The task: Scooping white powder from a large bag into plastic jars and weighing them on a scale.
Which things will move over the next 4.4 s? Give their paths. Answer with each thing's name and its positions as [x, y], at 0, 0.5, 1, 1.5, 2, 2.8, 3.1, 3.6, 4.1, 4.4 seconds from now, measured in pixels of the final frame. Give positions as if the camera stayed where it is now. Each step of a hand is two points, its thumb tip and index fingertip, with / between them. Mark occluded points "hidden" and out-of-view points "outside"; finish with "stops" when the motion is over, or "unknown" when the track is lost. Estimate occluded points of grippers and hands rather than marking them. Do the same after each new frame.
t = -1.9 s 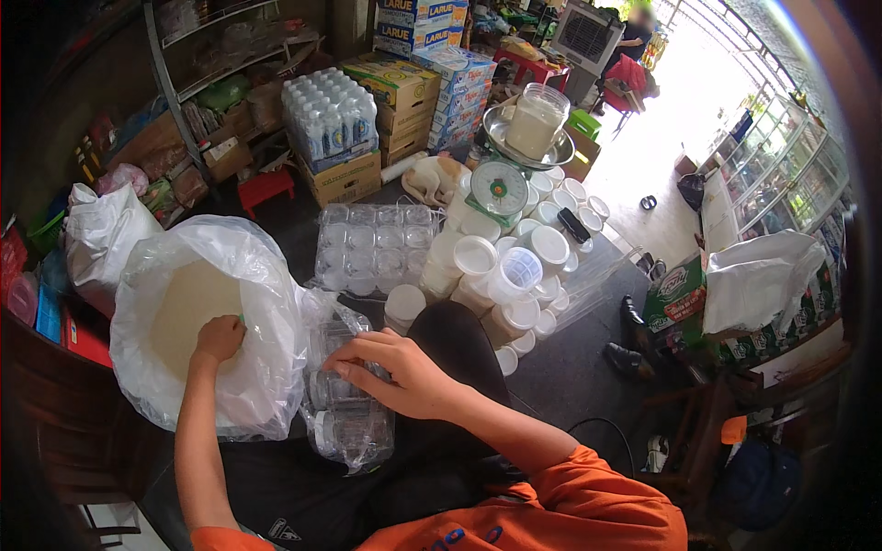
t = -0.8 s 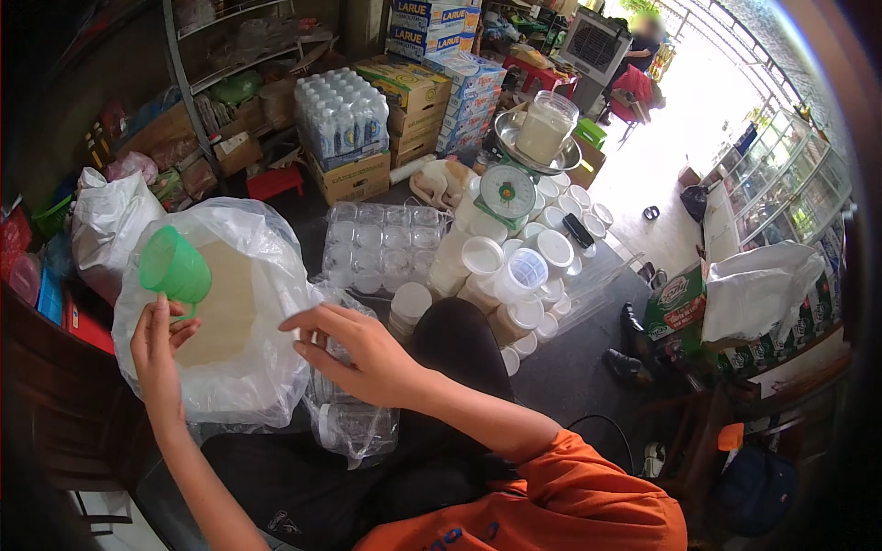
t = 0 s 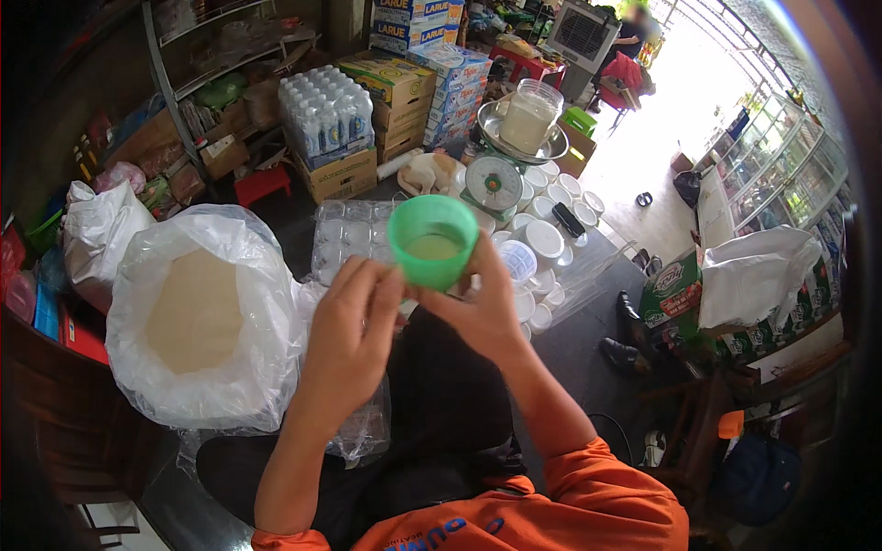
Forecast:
green plastic measuring cup: [433, 242] [590, 146] [600, 111] [592, 104] [582, 102] [575, 88] [573, 85] [574, 80] [571, 78] [565, 79]
left hand: [398, 281]/[399, 289] [421, 296]/[409, 272] [446, 309]/[447, 288] [438, 308]/[446, 293] [436, 308]/[447, 294] [439, 311]/[450, 297] [440, 312]/[451, 298] [444, 316]/[454, 307] stops
right hand: [414, 290]/[445, 231] [574, 163]/[600, 146] [592, 123]/[615, 103] [585, 116]/[611, 94] [585, 117]/[602, 85] [585, 108]/[586, 63] [583, 106]/[579, 64] [587, 97]/[577, 57] [589, 92]/[577, 54] [579, 94]/[566, 50]

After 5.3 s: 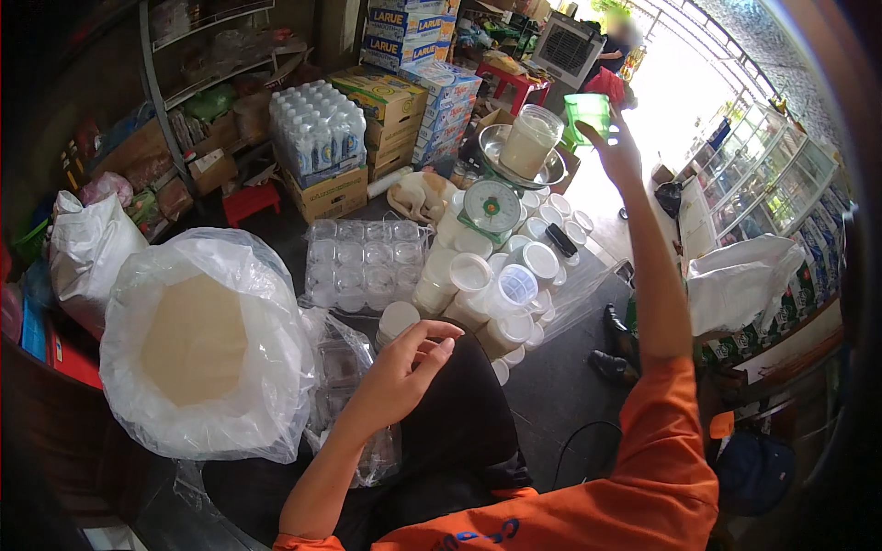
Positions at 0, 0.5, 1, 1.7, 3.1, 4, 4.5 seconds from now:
green plastic measuring cup: [587, 120] [402, 340] [145, 372] [155, 345] [228, 354] stops
clear plastic jar: [531, 142] [531, 142] [531, 142] [531, 142] [531, 142] [532, 144] [550, 126]
white jar lid: [470, 271] [470, 271] [470, 271] [470, 271] [540, 101] [544, 119] [572, 98]
left hand: [454, 346]/[460, 334] [436, 377]/[409, 315] [174, 396]/[130, 357] [177, 364]/[134, 342] [363, 360]/[354, 323] [389, 333]/[388, 304] [418, 331]/[411, 300]
right hand: [582, 128]/[606, 118] [449, 374]/[431, 307] [682, 402]/[637, 468] [664, 420]/[629, 467] [527, 120]/[555, 100] [528, 133]/[538, 105] [556, 117]/[567, 82]

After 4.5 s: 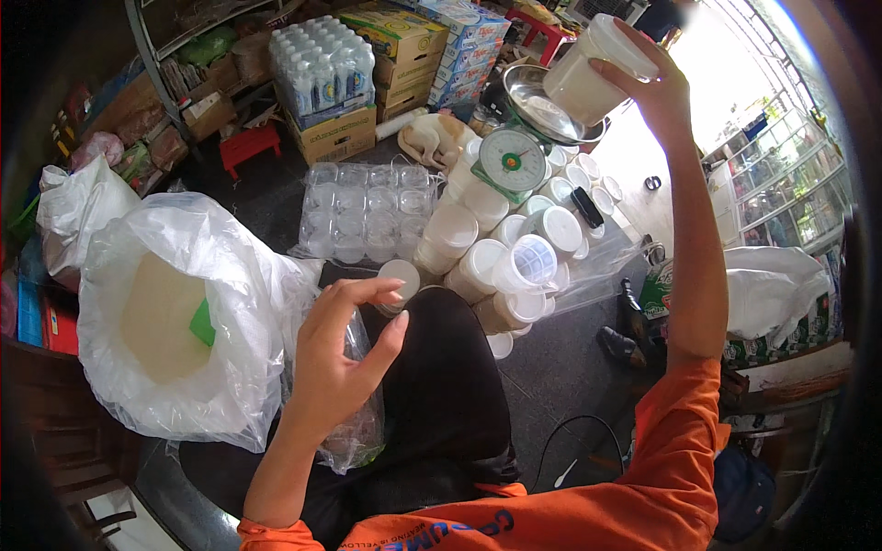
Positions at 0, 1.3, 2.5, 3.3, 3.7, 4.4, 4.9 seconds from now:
clear plastic jar: [593, 76] [417, 336] [451, 336] [513, 385] [466, 367] hidden hidden
white jar lid: [624, 47] [391, 360] [451, 359] [530, 380] [480, 367] hidden hidden
left hand: [403, 324]/[395, 284] [459, 374]/[419, 279] [463, 369]/[425, 289] [487, 372]/[488, 330] [447, 366]/[447, 333] [350, 422]/[337, 378] [248, 455]/[234, 426]
right hand: [602, 66]/[619, 28] [417, 347]/[408, 279] [447, 371]/[423, 309] [513, 399]/[532, 356] [463, 382]/[486, 352] [496, 304]/[498, 286] [299, 381]/[302, 374]

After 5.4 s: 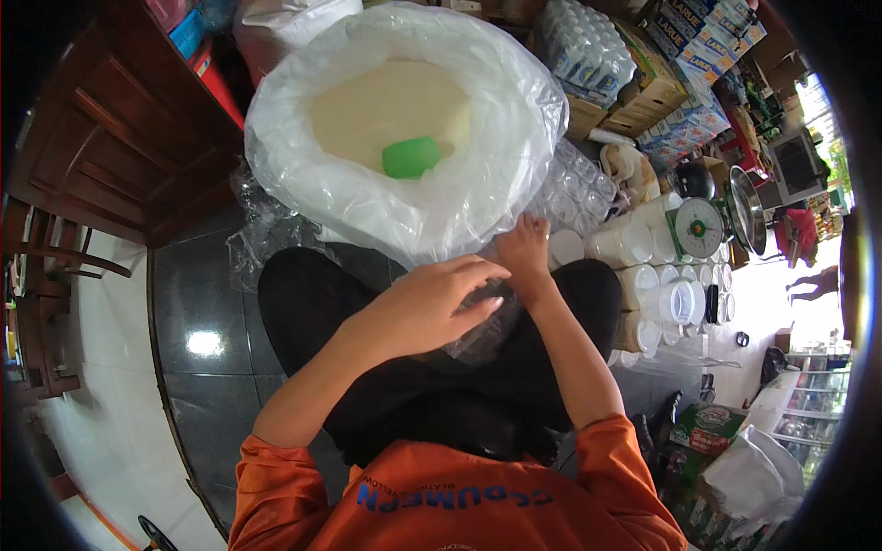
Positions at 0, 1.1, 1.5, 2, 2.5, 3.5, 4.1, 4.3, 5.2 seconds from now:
green plastic measuring cup: [409, 157] [409, 157] [409, 157] [409, 157] [409, 157] [409, 157] [409, 157] [403, 162] [425, 130]
clear plastic jar: hidden [578, 291] [525, 366] [569, 313] [572, 314] [543, 196] [351, 88] [346, 95] [338, 94]
white jar lid: hidden [612, 291] [623, 386] [671, 356] [664, 328] stops
translucent plastic tub with label: [670, 303] [670, 303] [670, 303] [670, 303] [670, 303] [706, 297] stops
left hand: [494, 305]/[498, 276] [558, 348]/[597, 242] [517, 390]/[570, 337] [535, 361]/[583, 260] [545, 361]/[584, 259] [546, 272]/[513, 112] [384, 107]/[307, 76] [377, 112]/[305, 87] [366, 105]/[301, 88]
right hand: [492, 253]/[503, 228] [603, 306]/[618, 267] [606, 443]/[643, 360] [663, 354]/[688, 358] [647, 334]/[690, 333] [705, 318]/[721, 329] [422, 148]/[435, 143] [414, 175]/[432, 170] [421, 118]/[433, 113]

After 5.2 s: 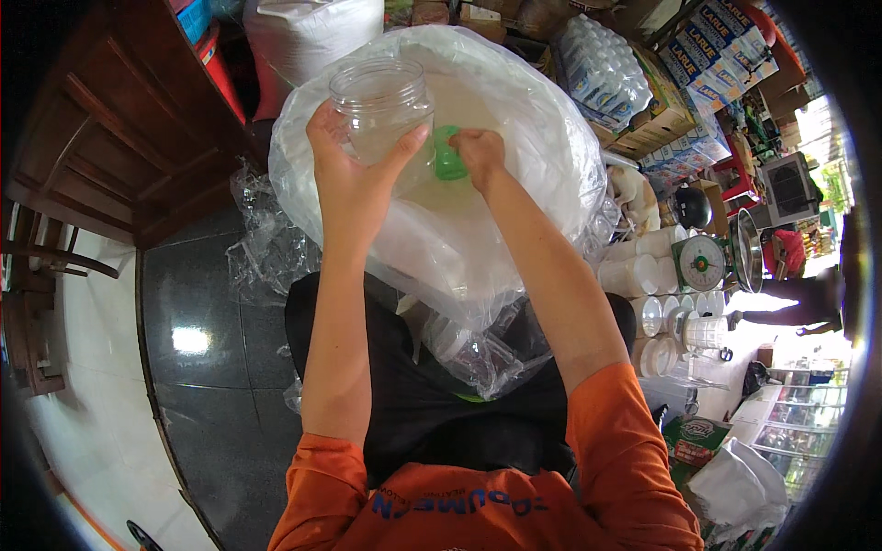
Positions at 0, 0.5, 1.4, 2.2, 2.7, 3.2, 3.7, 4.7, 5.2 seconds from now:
green plastic measuring cup: [449, 152] [440, 169] hidden [492, 113] [448, 108] [406, 101] [463, 130] [425, 183] [466, 131]
clear plastic jar: [383, 116] [373, 116] [372, 119] [399, 130] [407, 136] [391, 143] [386, 121] [388, 117] [392, 130]
left hand: [419, 134]/[337, 101] [414, 129]/[328, 101] [412, 131]/[329, 100] [422, 159]/[350, 108] [423, 170]/[372, 111] [417, 165]/[349, 113] [410, 156]/[340, 109] [415, 149]/[337, 104] [416, 161]/[344, 109]
right hand: [446, 139]/[458, 134] [430, 140]/[435, 159] [404, 162]/[401, 163] [523, 123]/[508, 132] [472, 128]/[471, 123] [447, 155]/[440, 148] [492, 140]/[498, 148] [439, 170]/[438, 184] [494, 142]/[483, 154]

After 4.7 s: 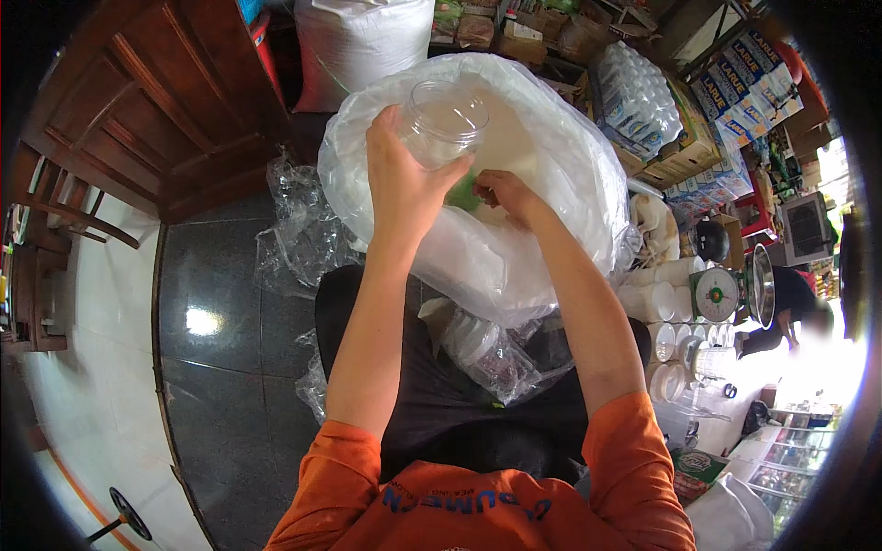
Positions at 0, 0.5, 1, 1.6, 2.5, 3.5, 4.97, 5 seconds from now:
green plastic measuring cup: [463, 193] [509, 147] [506, 129] [476, 90] hidden [511, 120] [439, 199] [439, 200]
clear plastic jar: [442, 125] [444, 138] [461, 151] [449, 143] [421, 126] [458, 143] [420, 119] [419, 122]
left hand: [464, 159]/[394, 106] [463, 170]/[400, 112] [465, 190]/[429, 122] [470, 174]/[414, 118] [459, 147]/[382, 110] [469, 179]/[423, 118] [461, 149]/[380, 112] [461, 149]/[381, 112]
right hand: [478, 182]/[475, 196] [534, 161]/[523, 171] [537, 145]/[534, 148] [519, 148]/[511, 134] [464, 193]/[466, 194] [527, 151]/[530, 139] [452, 195]/[455, 193] [453, 196]/[456, 193]

